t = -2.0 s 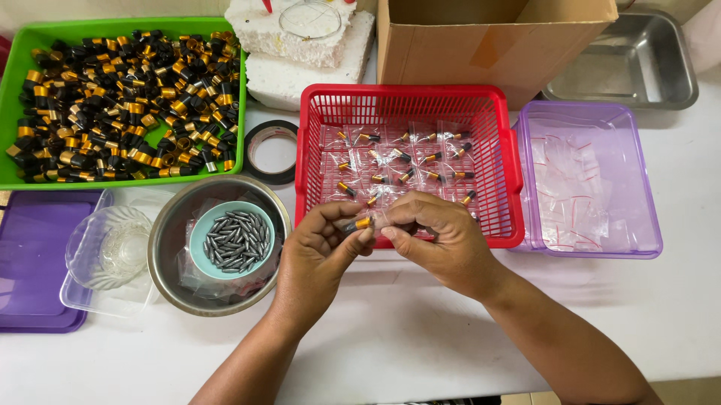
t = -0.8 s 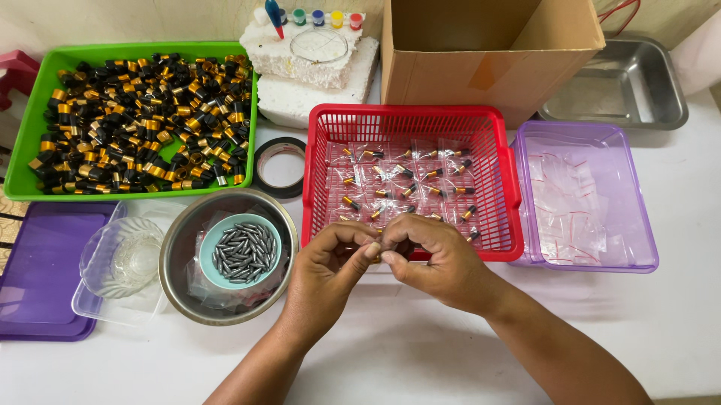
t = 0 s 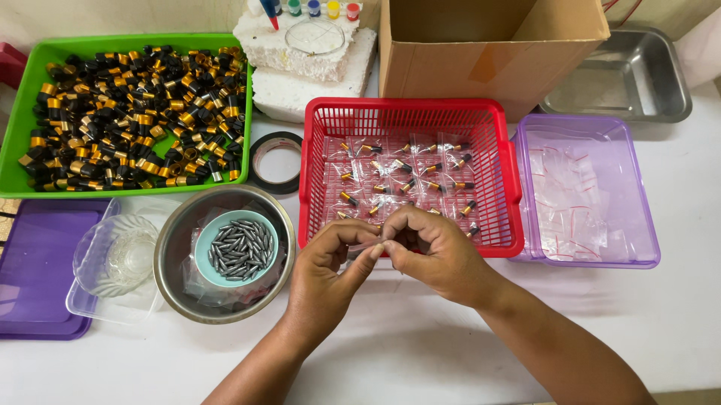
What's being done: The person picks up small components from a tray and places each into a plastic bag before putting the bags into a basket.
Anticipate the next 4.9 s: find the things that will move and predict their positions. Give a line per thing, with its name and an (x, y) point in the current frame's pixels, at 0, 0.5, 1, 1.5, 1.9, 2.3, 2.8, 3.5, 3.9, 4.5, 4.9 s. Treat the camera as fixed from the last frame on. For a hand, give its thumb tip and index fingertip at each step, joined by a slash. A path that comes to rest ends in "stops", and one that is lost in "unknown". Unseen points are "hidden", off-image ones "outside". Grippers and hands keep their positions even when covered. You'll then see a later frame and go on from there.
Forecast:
small zip bag containing a black and gold component: (370, 247) (364, 250) (362, 250) (366, 250) (374, 251) (376, 251) (381, 253) (385, 257) (384, 251) (373, 247) (377, 252)
left hand: (378, 249)/(374, 243) (372, 245)/(370, 243) (370, 246)/(368, 242) (371, 246)/(370, 242) (374, 256)/(371, 254) (374, 255)/(370, 254) (372, 257)/(368, 254) (379, 262)/(377, 259) (369, 254)/(367, 254) (352, 236)/(352, 245) (356, 247)/(358, 249)
right hand: (384, 248)/(388, 250) (379, 245)/(382, 249) (379, 247)/(379, 249) (377, 250)/(378, 252) (384, 257)/(390, 263) (379, 258)/(380, 261) (391, 254)/(394, 260) (386, 263)/(386, 265) (398, 251)/(402, 254) (381, 248)/(373, 240) (387, 249)/(375, 251)

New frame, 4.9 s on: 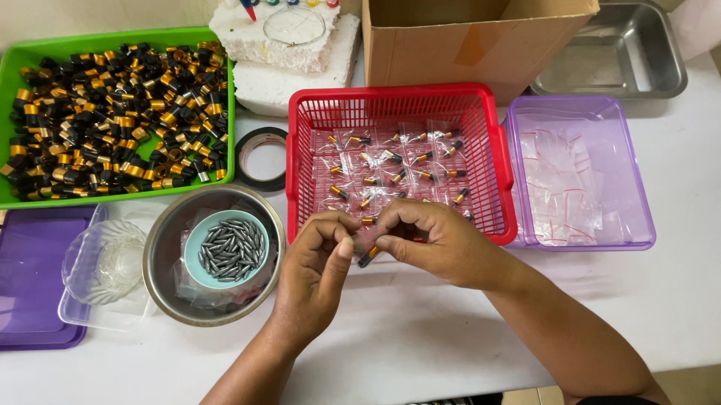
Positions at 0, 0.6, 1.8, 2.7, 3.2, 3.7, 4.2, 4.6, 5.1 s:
small zip bag containing a black and gold component: (367, 246) (362, 240) (579, 128) (478, 150) (349, 127) (325, 137) (328, 138) (322, 143) (332, 137)
left hand: (346, 242)/(349, 244) (367, 248)/(360, 246) (297, 222)/(311, 225) (292, 221)/(304, 213) (303, 218)/(305, 203) (311, 218)/(305, 203) (316, 217)/(305, 202) stops
right hand: (377, 243)/(365, 246) (378, 246)/(372, 244) (609, 118)/(602, 109) (484, 163)/(476, 146) (359, 138)/(357, 119) (331, 135)/(335, 120) (335, 143)/(339, 133) (330, 153)/(332, 142) (346, 119)/(346, 109)

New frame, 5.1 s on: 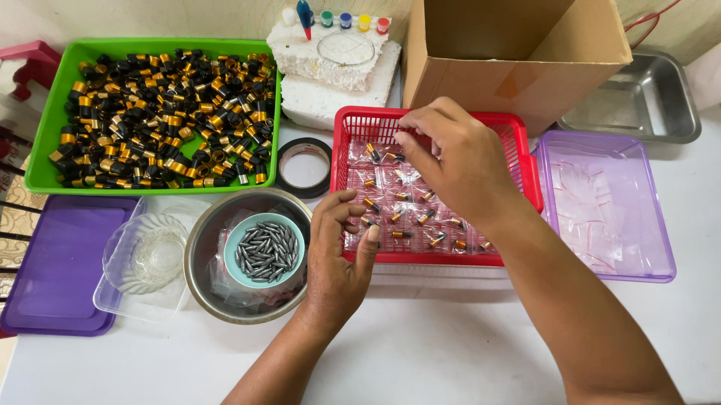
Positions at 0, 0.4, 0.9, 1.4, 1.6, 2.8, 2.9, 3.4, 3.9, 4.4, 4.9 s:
black and gold cylindrical component: hidden hidden hidden hidden hidden hidden hidden (242, 184) (277, 230) (284, 241) (284, 241)
left hand: (373, 226)/(363, 210) (374, 232)/(363, 211) (374, 230)/(369, 211) (370, 230)/(365, 212) (311, 214)/(311, 202) (210, 145)/(186, 150) (204, 145)/(185, 154) (238, 194)/(240, 184) (278, 238)/(266, 223) (295, 230)/(287, 214) (450, 298)/(440, 295)
right hand: (402, 138)/(402, 129) (385, 318)/(392, 315) (373, 315)/(398, 320) (370, 314)/(384, 316) (371, 314)/(383, 316) (367, 311)/(380, 313) (368, 309)/(383, 312) (369, 312)/(382, 314) (372, 311)/(384, 313) (374, 312)/(384, 315) (510, 371)/(506, 345)

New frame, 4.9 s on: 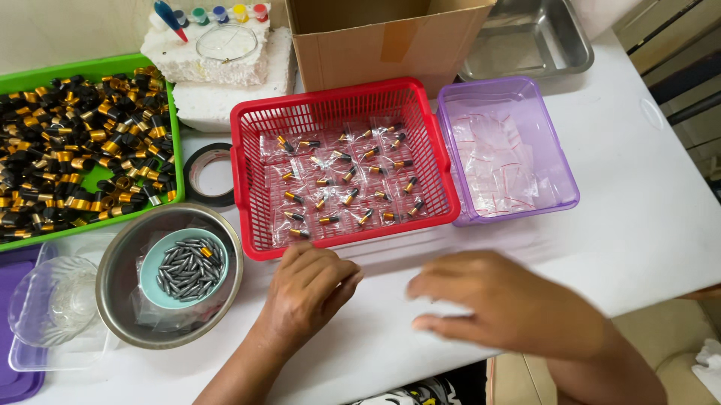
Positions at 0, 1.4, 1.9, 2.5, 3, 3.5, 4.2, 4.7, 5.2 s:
small clear zip bag: hidden (466, 133) (336, 190) (330, 185) (331, 197) (334, 189) (327, 194) (331, 182) (333, 181)
left hand: (361, 272)/(352, 272) (346, 274)/(343, 275) (327, 198)/(326, 203) (346, 205)/(315, 166) (344, 209)/(338, 190) (341, 205)/(333, 187) (339, 206)/(329, 179) (322, 190)/(320, 171) (335, 199)/(325, 175)
right hand: (417, 329)/(413, 305) (475, 130)/(480, 132) (347, 183)/(345, 178) (339, 172)/(345, 184) (331, 180)/(345, 204) (347, 175)/(340, 165) (337, 195)/(329, 192) (346, 184)/(339, 163) (347, 184)/(334, 153)

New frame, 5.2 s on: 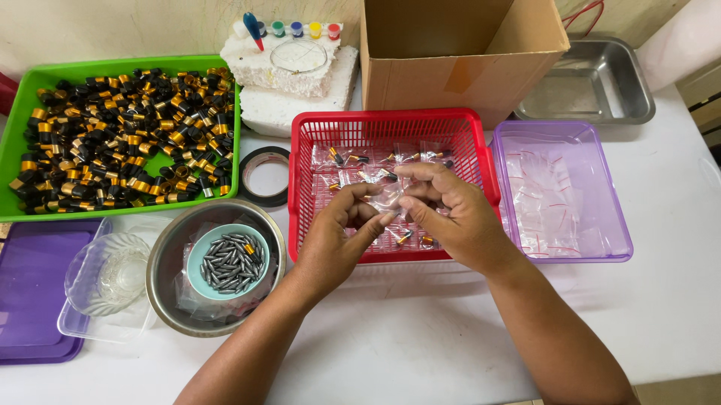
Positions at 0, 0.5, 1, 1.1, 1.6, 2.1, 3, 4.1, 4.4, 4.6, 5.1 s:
small clear zip bag: (389, 199) (382, 199) (378, 213) (378, 213) (377, 219) (377, 219) (377, 226) (382, 237) (383, 232) (384, 231) (377, 226)
left hand: (387, 217)/(379, 192) (396, 232)/(374, 182) (389, 230)/(385, 202) (390, 229)/(386, 201) (388, 233)/(384, 210) (396, 233)/(386, 209) (396, 236)/(386, 213) (397, 242)/(392, 216) (397, 242)/(386, 212) (398, 242)/(388, 215) (392, 238)/(385, 208)
right hand: (404, 205)/(396, 174) (394, 212)/(381, 175) (387, 224)/(372, 185) (386, 226)/(371, 185) (380, 235)/(366, 189) (383, 236)/(369, 183) (387, 243)/(372, 185) (389, 276)/(368, 192) (390, 270)/(368, 190) (389, 269)/(368, 188) (409, 247)/(392, 173)

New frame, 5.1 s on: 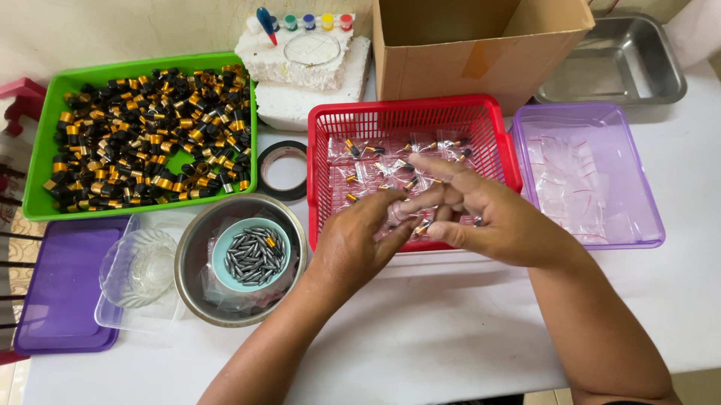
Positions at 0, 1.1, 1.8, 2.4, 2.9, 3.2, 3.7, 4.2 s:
black and gold cylindrical component: (272, 243) hidden hidden (458, 150) (412, 187) (404, 196) (401, 202) (412, 189)
small clear zip bag: (398, 214) (284, 198) (272, 202) (393, 182) (401, 187) (403, 192) (406, 193) (421, 184)
left hand: (412, 226)/(405, 196) (318, 207)/(310, 168) (312, 207)/(294, 167) (417, 188)/(400, 152) (421, 197)/(412, 164) (422, 198)/(411, 171) (425, 205)/(420, 165) (428, 203)/(421, 186)
right hand: (431, 234)/(412, 160) (252, 246)/(241, 246) (288, 229)/(271, 212) (472, 156)/(483, 141) (427, 187)/(427, 175) (426, 199)/(415, 189) (420, 197)/(412, 193) (447, 182)/(432, 190)

